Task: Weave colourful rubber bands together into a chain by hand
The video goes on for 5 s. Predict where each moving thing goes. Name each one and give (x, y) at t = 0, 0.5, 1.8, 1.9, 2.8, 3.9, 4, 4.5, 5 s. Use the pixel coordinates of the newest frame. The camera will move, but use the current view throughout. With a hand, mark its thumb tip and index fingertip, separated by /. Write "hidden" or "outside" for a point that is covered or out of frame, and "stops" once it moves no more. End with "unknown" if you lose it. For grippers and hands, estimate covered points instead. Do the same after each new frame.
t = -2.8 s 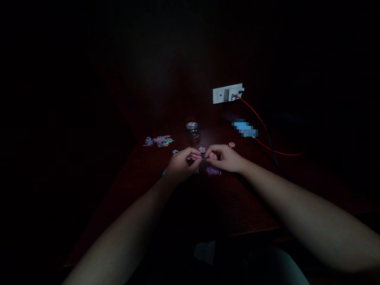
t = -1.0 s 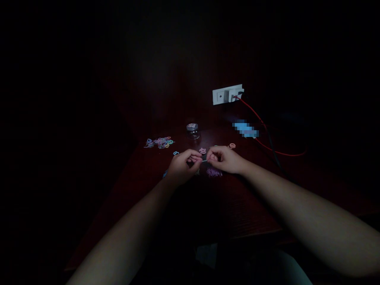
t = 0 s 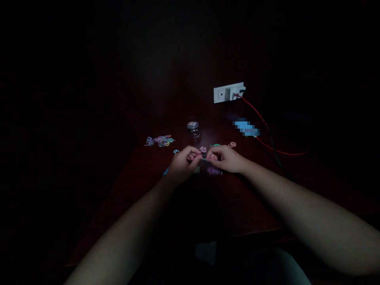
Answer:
green rubber band: (204, 159) (205, 160) (222, 146) (221, 148) hidden hidden hidden hidden hidden
pink rubber band: hidden hidden (194, 160) (196, 161) (195, 166) (201, 163) (205, 158) (213, 151) (214, 150)
left hand: (201, 158)/(200, 156) (201, 159)/(201, 158) (193, 161)/(193, 159) (193, 162)/(194, 161) (191, 167)/(191, 166) (197, 164)/(197, 163) (202, 159)/(200, 158) (209, 151)/(206, 149) (211, 151)/(209, 149)
right hand: (208, 163)/(209, 163) (208, 163)/(210, 164) (224, 143)/(228, 150) (228, 140)/(231, 149) (256, 142)/(249, 148) (220, 158)/(221, 150) (213, 161)/(214, 150) (216, 153)/(215, 152) (217, 154)/(216, 153)

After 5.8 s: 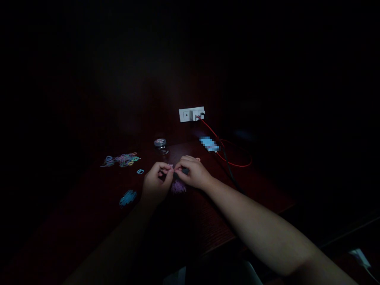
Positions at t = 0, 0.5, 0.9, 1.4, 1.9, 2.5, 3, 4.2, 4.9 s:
pink rubber band: (174, 169) (174, 170) (174, 173) (150, 189) (153, 188) (155, 189) hidden hidden hidden
left hand: (172, 170)/(170, 169) (173, 173)/(171, 170) (171, 176)/(169, 174) (146, 191)/(143, 191) (150, 191)/(146, 191) (150, 191)/(147, 191) (108, 182)/(110, 181) (119, 169)/(121, 167) (114, 169)/(116, 163)
right hand: (176, 171)/(176, 172) (176, 171)/(176, 173) (176, 174)/(176, 175) (186, 166)/(185, 168) (186, 166)/(186, 167) (186, 165)/(186, 167) stops

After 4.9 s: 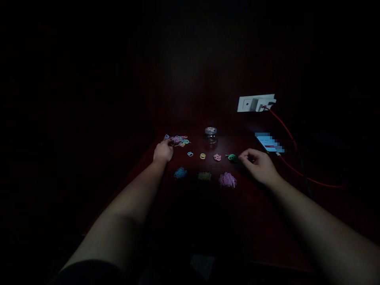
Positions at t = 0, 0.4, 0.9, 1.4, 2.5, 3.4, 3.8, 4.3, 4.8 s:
light blue rubber band: hidden hidden hidden (177, 142) (230, 159) (230, 161) stops
left hand: (171, 147)/(172, 142) (176, 149)/(177, 146) (177, 149)/(175, 146) (177, 143)/(176, 142) (228, 161)/(225, 157) (224, 163)/(226, 164) (227, 165)/(227, 167) stops
right hand: (240, 157)/(241, 161) (239, 157)/(240, 161) (238, 158)/(238, 161) (238, 158)/(238, 162) (234, 161)/(232, 162) (234, 163)/(233, 163) (232, 166)/(231, 165) stops

